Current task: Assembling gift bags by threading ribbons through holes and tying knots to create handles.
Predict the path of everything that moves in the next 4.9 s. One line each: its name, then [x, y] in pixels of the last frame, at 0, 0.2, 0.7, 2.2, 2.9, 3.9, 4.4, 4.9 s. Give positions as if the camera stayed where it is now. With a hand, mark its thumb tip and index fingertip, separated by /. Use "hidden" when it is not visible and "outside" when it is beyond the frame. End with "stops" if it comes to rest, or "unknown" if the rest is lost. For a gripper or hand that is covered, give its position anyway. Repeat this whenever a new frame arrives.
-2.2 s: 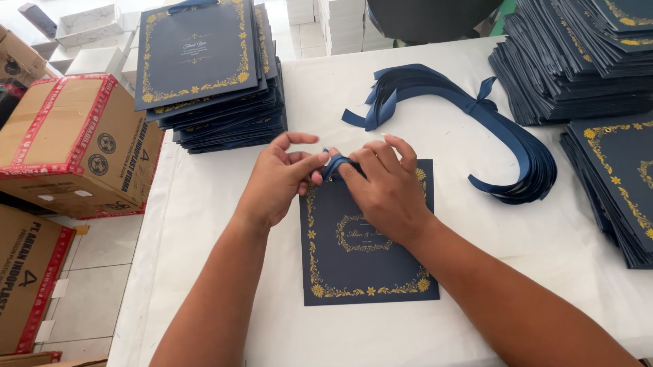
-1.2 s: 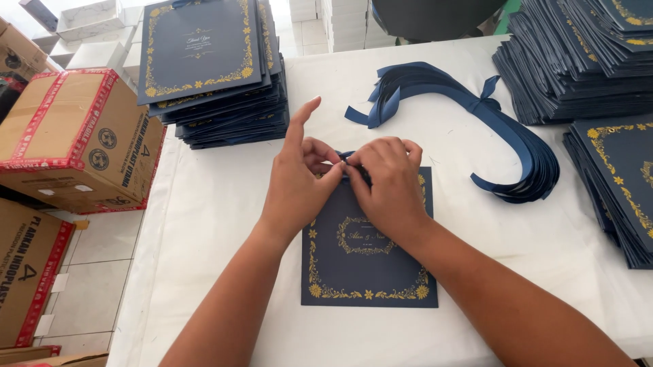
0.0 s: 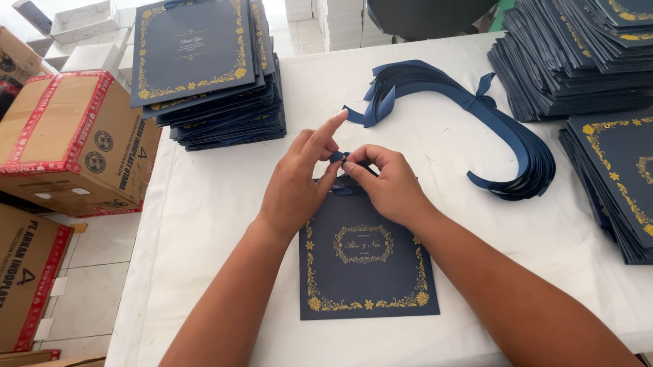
navy gift bag with gold border: [364, 245] [363, 244] [367, 242] [369, 260] [374, 263] [366, 261] stops
blue satin ribbon: [342, 168] [341, 166] [348, 167] [348, 168] [347, 164] [362, 167] [360, 170] [351, 173]
left hand: [335, 163]/[340, 113] [333, 163]/[336, 110] [338, 169]/[339, 109] [337, 154]/[338, 156] [338, 150]/[339, 154] [354, 165]/[352, 178] [353, 167]/[352, 182] [344, 165]/[347, 165]
right hand: [348, 163]/[345, 169] [349, 166]/[342, 166] [349, 162]/[358, 165] [346, 159]/[346, 162] [352, 160]/[341, 168] [359, 165]/[365, 159] [364, 165]/[365, 160] [363, 168]/[358, 160]

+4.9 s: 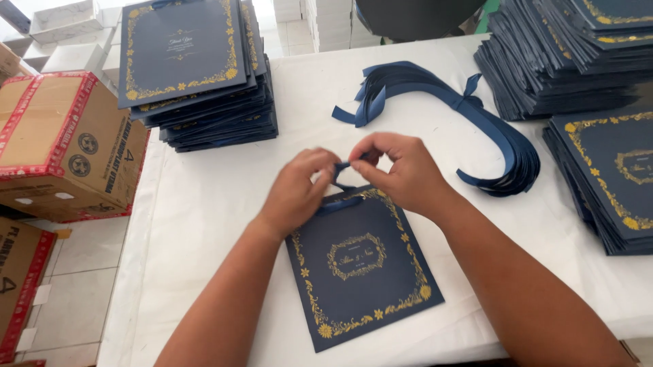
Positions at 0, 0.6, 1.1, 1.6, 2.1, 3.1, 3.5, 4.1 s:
navy gift bag with gold border: [358, 258] [399, 316] [419, 293] [413, 285] [413, 208] [370, 249] stops
blue satin ribbon: [343, 171] [457, 347] [410, 328] [413, 325] [375, 210] hidden hidden hidden
blue satin ribbon: hidden hidden hidden hidden hidden hidden outside [449, 212]
left hand: [336, 164]/[339, 164] [361, 364]/outside [365, 352]/[361, 356] [379, 360]/[367, 357] [326, 238]/[308, 204] [391, 276]/[397, 218] [385, 280]/[393, 218] [351, 230]/[348, 241]
right hand: [355, 167]/[351, 159] [436, 346]/[467, 346] outside/[490, 354] outside/[470, 292] [499, 262]/[488, 239] [484, 112]/[489, 121] outside [478, 206]/[475, 213]

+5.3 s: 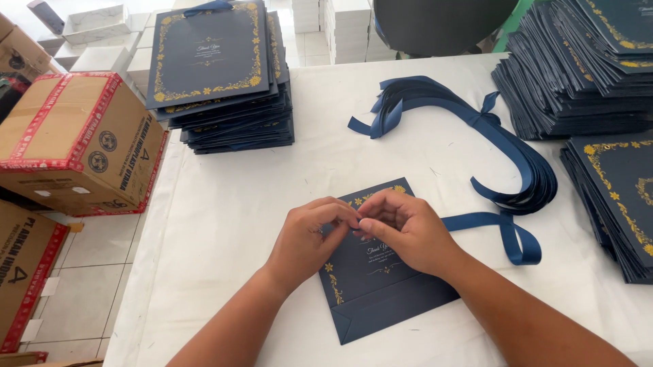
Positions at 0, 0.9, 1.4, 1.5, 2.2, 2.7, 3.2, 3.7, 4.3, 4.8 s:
navy gift bag with gold border: [380, 257] [380, 257] [380, 257] [380, 257] [380, 257] [380, 257] [380, 257] [380, 257] [378, 291] [377, 292]
blue satin ribbon: [485, 220] [482, 221] [479, 218] [478, 219] [474, 234] [475, 226] [478, 234] [485, 239] [481, 224] [479, 220]
left hand: [351, 224]/[358, 225] [357, 219]/[361, 213] [358, 220]/[361, 210] [355, 221]/[358, 213] [358, 220]/[361, 217] [355, 224]/[355, 218] [357, 225]/[357, 215] [366, 211]/[359, 175] [346, 239]/[343, 235] [359, 237]/[353, 232]
right hand: [360, 224]/[357, 217] [362, 222]/[359, 224] [364, 223]/[363, 222] [364, 222]/[362, 220] [366, 221]/[364, 221] [365, 222]/[360, 222] [366, 219]/[366, 219] [379, 200]/[381, 200] [365, 224]/[374, 227] [362, 230]/[372, 235]

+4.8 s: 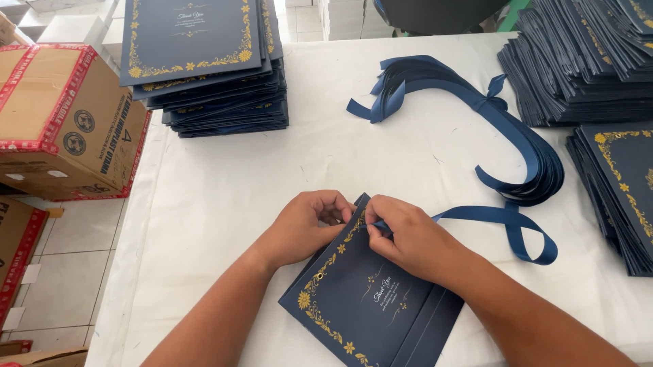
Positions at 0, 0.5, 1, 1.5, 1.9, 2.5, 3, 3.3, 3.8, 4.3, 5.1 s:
navy gift bag with gold border: [380, 288] [381, 289] [388, 292] [393, 288] [395, 283] [395, 283] [405, 283] [441, 281] stops
blue satin ribbon: [490, 214] [489, 214] [491, 215] [457, 209] [378, 229] [342, 186] [284, 187] [310, 199] [371, 226] [374, 226] [377, 252]
left hand: [362, 231]/[355, 226] [360, 232]/[351, 224] [355, 229]/[348, 222] [311, 177]/[297, 144] [390, 261]/[387, 216] [300, 171]/[302, 180] [169, 144]/[190, 133] [236, 147]/[254, 137] [366, 216]/[356, 210] [362, 212]/[352, 187] [358, 214]/[358, 198]
right hand: [364, 223]/[374, 229] [363, 223]/[372, 227] [358, 231]/[356, 195] [369, 219]/[372, 205] [397, 227]/[370, 185] [375, 256]/[370, 256] [388, 256]/[386, 207] [395, 254]/[406, 178] [360, 228]/[354, 197] [362, 228]/[368, 213] [374, 216]/[369, 217]

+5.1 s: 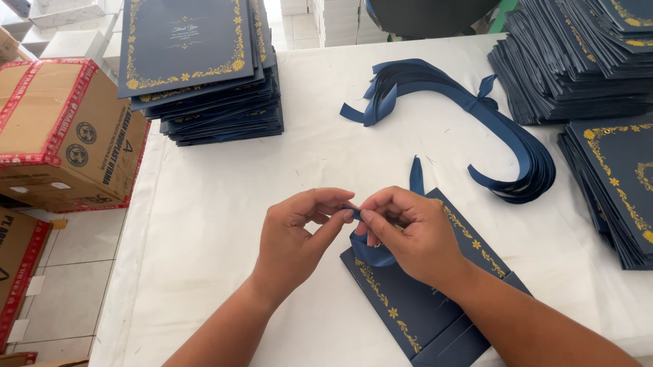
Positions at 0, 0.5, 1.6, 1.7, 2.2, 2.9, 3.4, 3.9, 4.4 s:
blue satin ribbon: [369, 250] [369, 251] [367, 246] [367, 246] [364, 214] [365, 245] [369, 226] [365, 228] [505, 275]
left hand: [350, 214]/[350, 198] [340, 204]/[345, 188] [353, 224]/[356, 212] [354, 223]/[355, 211] [343, 221]/[351, 214] [347, 221]/[355, 217] [356, 217]/[356, 206] [352, 211]/[350, 196] [377, 258]/[365, 235]
right hand: [366, 215]/[362, 216] [365, 213]/[362, 218] [362, 219]/[359, 219] [362, 219]/[360, 220] [362, 222]/[356, 221] [360, 216]/[356, 217] [365, 215]/[366, 210] [362, 212]/[363, 208] outside

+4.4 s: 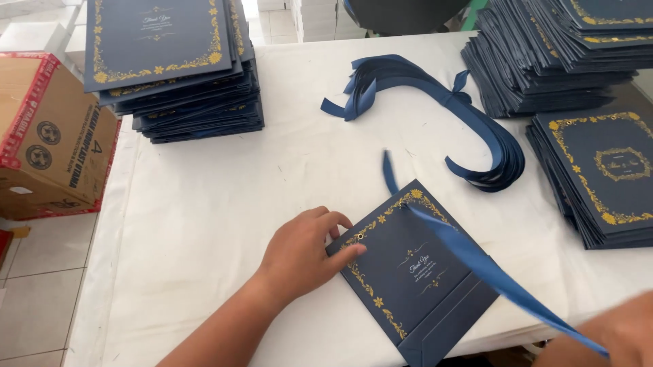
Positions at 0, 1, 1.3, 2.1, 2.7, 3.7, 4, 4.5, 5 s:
navy gift bag with gold border: [420, 267] [415, 271] [416, 272] [412, 275] [412, 277] [411, 278] [411, 278] [409, 278] [403, 279]
blue satin ribbon: [480, 260] [394, 208] [396, 208] [394, 210] stops
left hand: [359, 250]/[346, 228] [343, 241]/[359, 244] [349, 246]/[362, 246] [349, 247]/[359, 247] [349, 249]/[358, 249] [358, 255]/[364, 246] [358, 255]/[364, 246] [355, 249]/[364, 253] [354, 250]/[359, 252]
right hand: outside [382, 248]/[387, 249] [385, 251]/[389, 254] [380, 251]/[388, 259] [379, 254]/[388, 261] [378, 248]/[388, 260] [377, 252]/[387, 263] [376, 263]/[383, 268] [370, 264]/[376, 268]

